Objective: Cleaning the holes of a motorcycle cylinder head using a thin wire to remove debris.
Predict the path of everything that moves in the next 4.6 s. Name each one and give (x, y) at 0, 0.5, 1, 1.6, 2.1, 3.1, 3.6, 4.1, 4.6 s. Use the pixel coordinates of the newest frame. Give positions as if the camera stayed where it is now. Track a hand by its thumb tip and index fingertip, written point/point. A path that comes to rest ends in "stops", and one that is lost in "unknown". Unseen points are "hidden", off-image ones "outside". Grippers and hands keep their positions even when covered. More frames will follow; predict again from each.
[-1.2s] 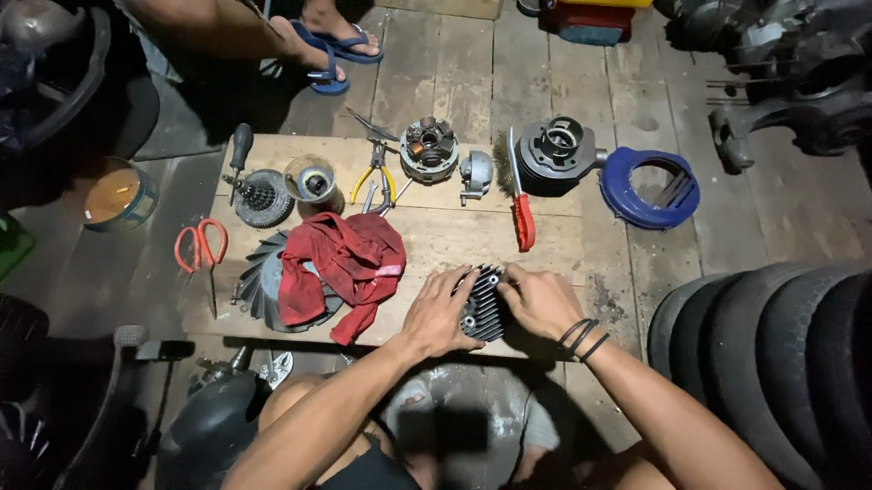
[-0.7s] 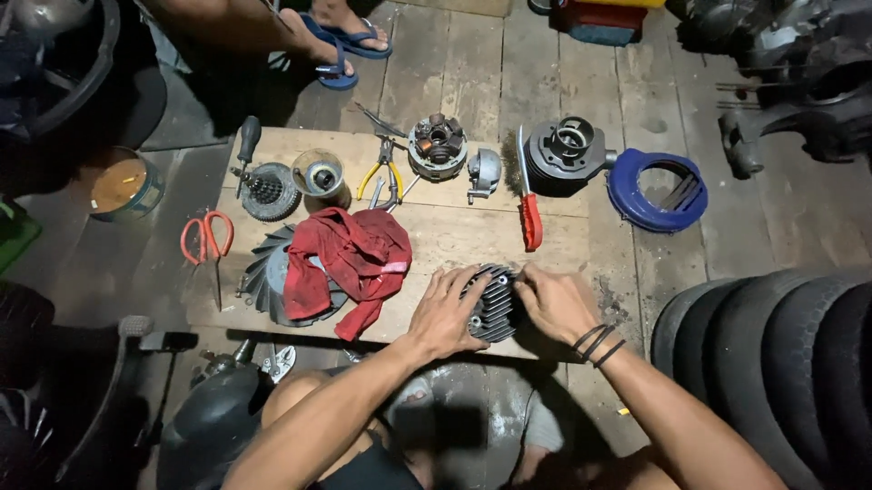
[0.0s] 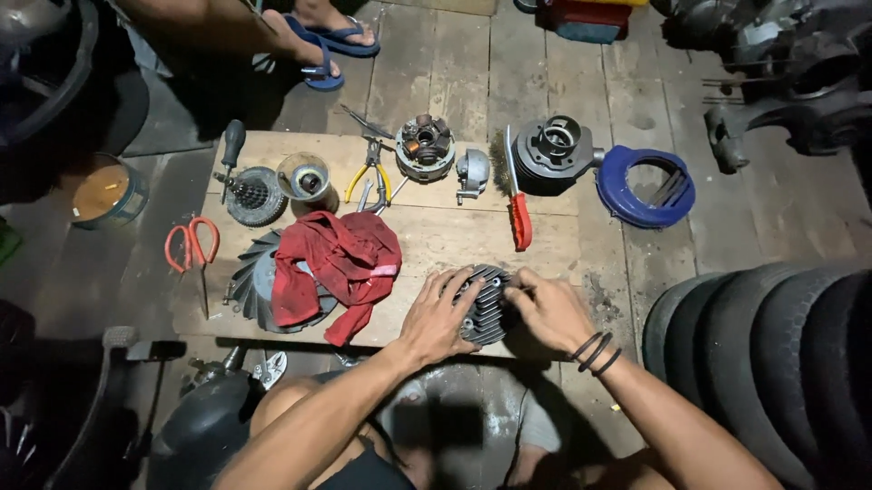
right hand: (514, 298)/(522, 299) (541, 280)/(542, 281) (540, 285)/(540, 284) (544, 283)/(542, 284) (550, 282)/(549, 280) (537, 291)/(541, 291) stops

